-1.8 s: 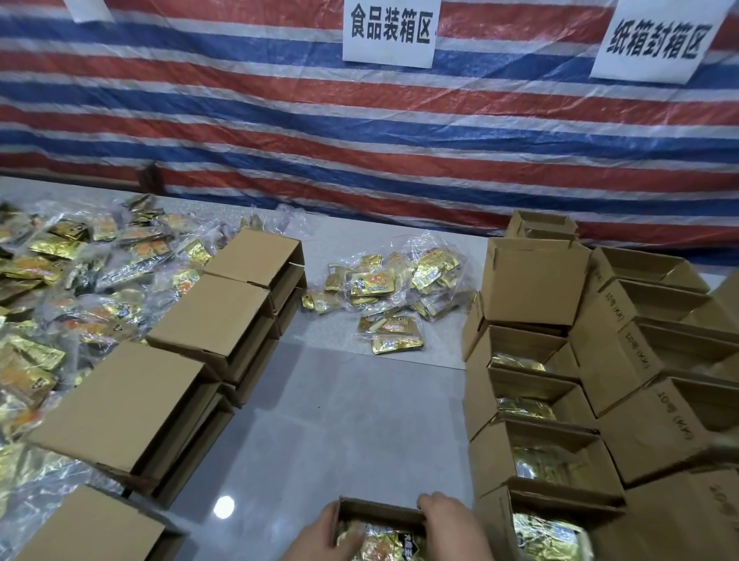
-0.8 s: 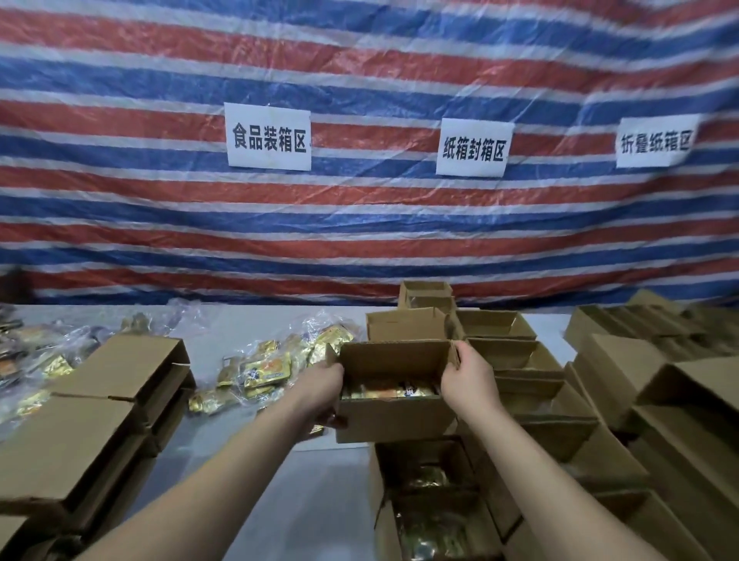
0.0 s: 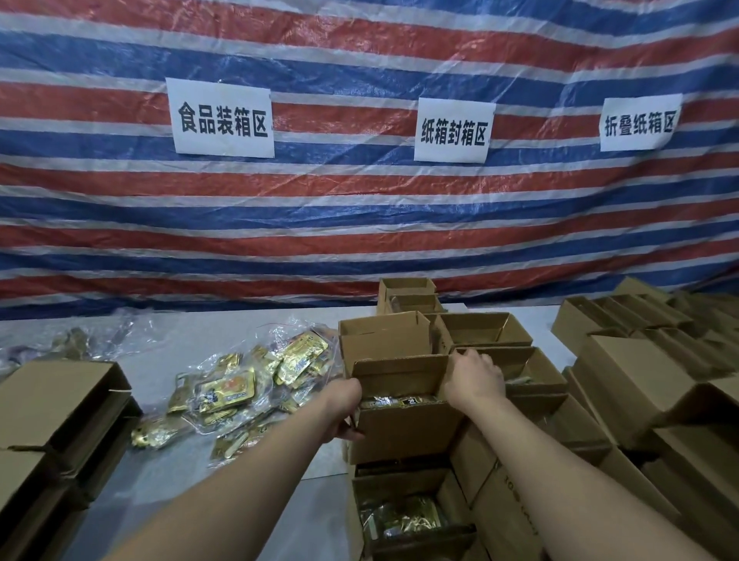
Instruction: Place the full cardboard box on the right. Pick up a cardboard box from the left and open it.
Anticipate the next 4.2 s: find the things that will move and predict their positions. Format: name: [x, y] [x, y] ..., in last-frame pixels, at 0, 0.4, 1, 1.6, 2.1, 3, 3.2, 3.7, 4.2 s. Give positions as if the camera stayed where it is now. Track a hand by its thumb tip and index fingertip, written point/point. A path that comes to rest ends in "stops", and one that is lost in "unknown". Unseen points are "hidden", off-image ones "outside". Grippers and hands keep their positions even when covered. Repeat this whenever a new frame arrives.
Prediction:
small cardboard box: [401, 411] [406, 415] [401, 415] [416, 411] stops
left hand: [359, 386]/[365, 394] [366, 377]/[362, 391] [320, 389]/[312, 391] outside outside outside outside outside/[193, 557] [209, 505]/[214, 513]
right hand: [450, 379]/[453, 356] [454, 384]/[454, 359] [425, 367]/[433, 347] [223, 453]/[211, 452] outside outside outside [282, 557]/outside [274, 506]/[280, 523]

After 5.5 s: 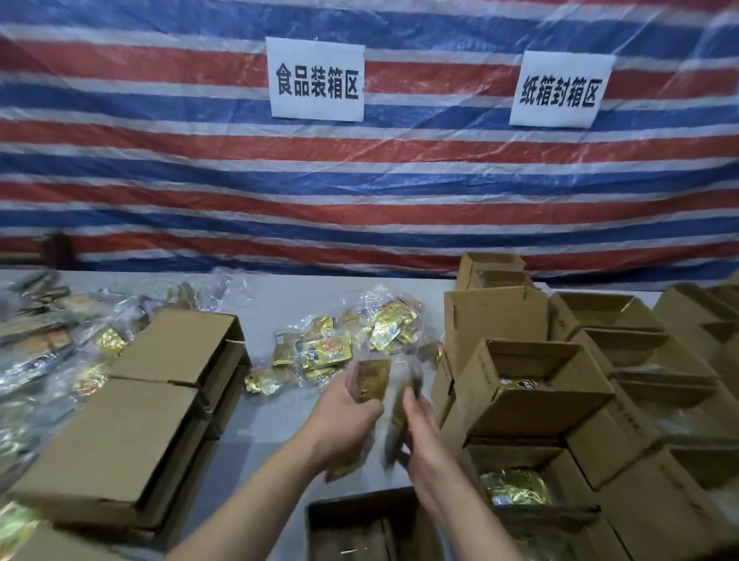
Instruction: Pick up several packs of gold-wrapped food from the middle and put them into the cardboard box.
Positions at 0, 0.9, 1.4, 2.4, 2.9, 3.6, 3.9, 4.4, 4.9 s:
small cardboard box: [372, 532] [372, 532] [369, 558] outside outside outside outside outside outside
bundle of gold food packs: [379, 407] [435, 478] [344, 528] outside outside stops
clear bag of gold food packs: [326, 352] [326, 352] [326, 352] [326, 352] [326, 352] [337, 349] [339, 361] [391, 345] [459, 455]
left hand: [378, 411]/[392, 388] [379, 427]/[385, 416] [312, 506]/[318, 508] [316, 522]/[321, 518] [315, 522]/[313, 511] [336, 377]/[329, 334] [337, 379]/[324, 351] [401, 373]/[401, 367] [444, 469]/[417, 406]
right hand: [400, 390]/[388, 388] [405, 472]/[407, 443] [362, 544]/[343, 513] outside [354, 524]/[369, 551] [394, 424]/[396, 415] [395, 423]/[394, 418] [393, 352]/[384, 346] [451, 431]/[415, 418]

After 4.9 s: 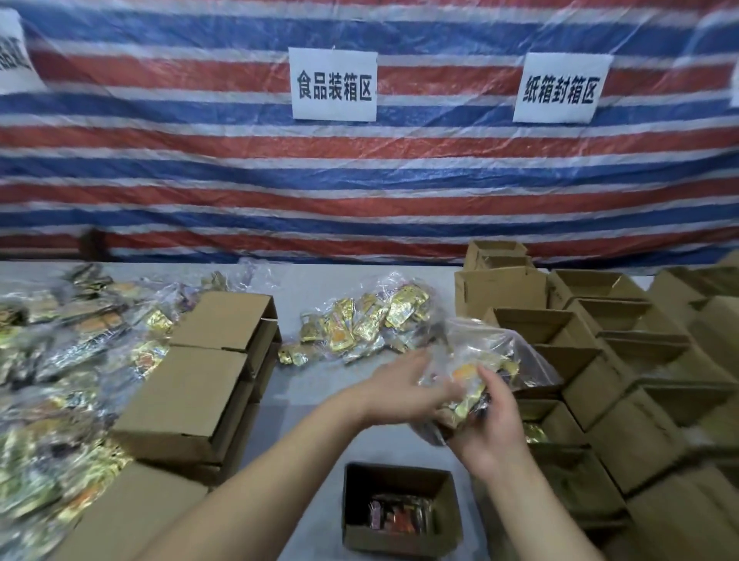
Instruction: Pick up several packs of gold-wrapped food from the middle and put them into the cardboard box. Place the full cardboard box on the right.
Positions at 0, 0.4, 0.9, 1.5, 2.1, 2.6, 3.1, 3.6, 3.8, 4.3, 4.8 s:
small cardboard box: [400, 509] [397, 512] [407, 522] [409, 521] [403, 518] [400, 511] [485, 424] [543, 391] [537, 392] [531, 400] [549, 400]
clear bag of gold food packs: [473, 379] [437, 449] [374, 507] [386, 498] [380, 510] [547, 383] stops
left hand: [463, 384]/[439, 350] [352, 469]/[359, 470] [356, 468]/[360, 478] [356, 466]/[359, 475] [356, 468]/[352, 459] [339, 491]/[328, 462] [420, 408]/[429, 418] [514, 366]/[516, 372] [517, 366]/[521, 371] [526, 361]/[510, 377] [449, 367]/[442, 368]
right hand: [467, 364]/[437, 361] [412, 451]/[410, 417] [365, 535]/[371, 510] [368, 515]/[355, 510] [392, 503]/[399, 518] [452, 482]/[462, 468] [565, 439]/[562, 447] [649, 376]/[654, 379] [636, 369]/[636, 373] [622, 381]/[612, 374] [529, 354]/[534, 368]

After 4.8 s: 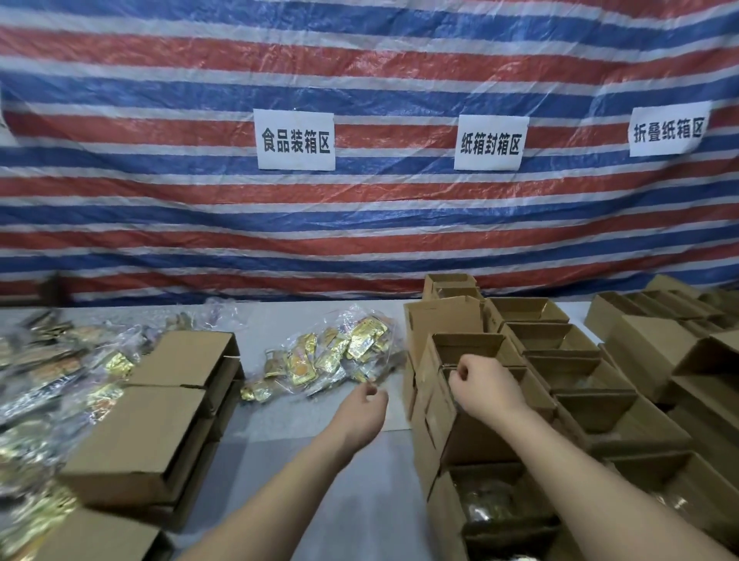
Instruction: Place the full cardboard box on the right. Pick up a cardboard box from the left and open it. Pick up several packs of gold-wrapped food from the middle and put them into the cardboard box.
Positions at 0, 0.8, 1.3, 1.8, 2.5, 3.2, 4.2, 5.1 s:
small cardboard box: [185, 362] [185, 362] [185, 362] [191, 358] [321, 400] [327, 542] hidden hidden
clear bag of gold food packs: [303, 360] [303, 360] [303, 360] [303, 360] [303, 360] [303, 360] [304, 355] [342, 374]
left hand: [381, 386]/[380, 389] [285, 411]/[282, 417] [306, 370]/[295, 363] [211, 380]/[196, 355] [291, 378]/[298, 380] [312, 497]/[307, 503] [318, 368]/[286, 367] [353, 400]/[344, 366]
right hand: [451, 372]/[455, 384] [337, 425]/[338, 433] [341, 427]/[339, 432] [321, 414]/[318, 421] [351, 381]/[359, 358] [364, 498]/[372, 494] [359, 411]/[365, 425] unknown

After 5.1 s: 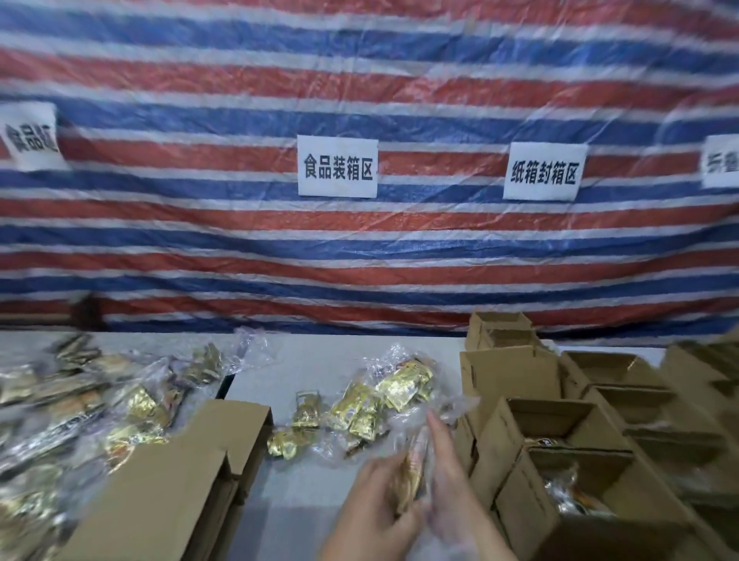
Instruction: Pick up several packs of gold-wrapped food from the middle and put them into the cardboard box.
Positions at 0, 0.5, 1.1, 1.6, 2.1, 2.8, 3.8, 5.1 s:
clear bag of gold food packs: [416, 468] outside outside outside outside outside outside outside
left hand: [431, 507]/[415, 454] [402, 560]/[414, 543] outside/[327, 553] outside outside outside outside [373, 423]/[361, 424]

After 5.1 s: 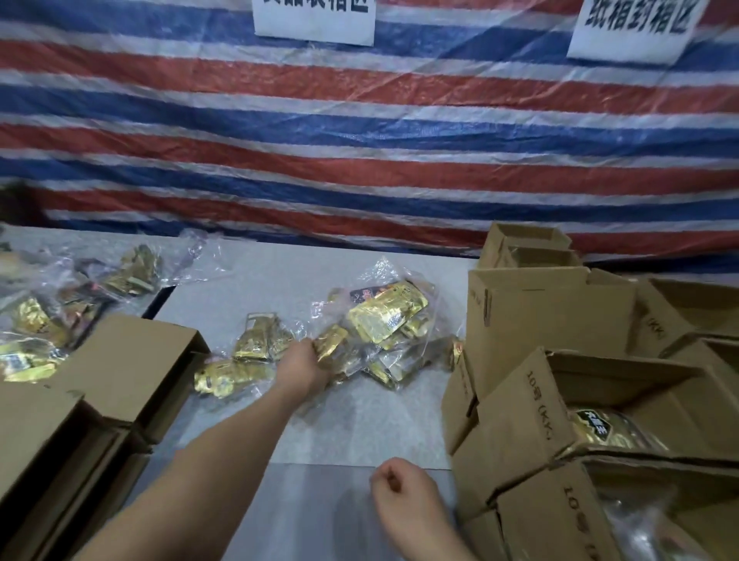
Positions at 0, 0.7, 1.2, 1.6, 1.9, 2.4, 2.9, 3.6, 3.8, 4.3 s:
clear bag of gold food packs: [330, 346] hidden hidden hidden hidden outside outside hidden hidden hidden
left hand: [337, 361]/[321, 361] outside/[356, 489] unknown
right hand: [373, 475]/[371, 490] [189, 481]/[314, 374] outside outside outside outside outside outside unknown

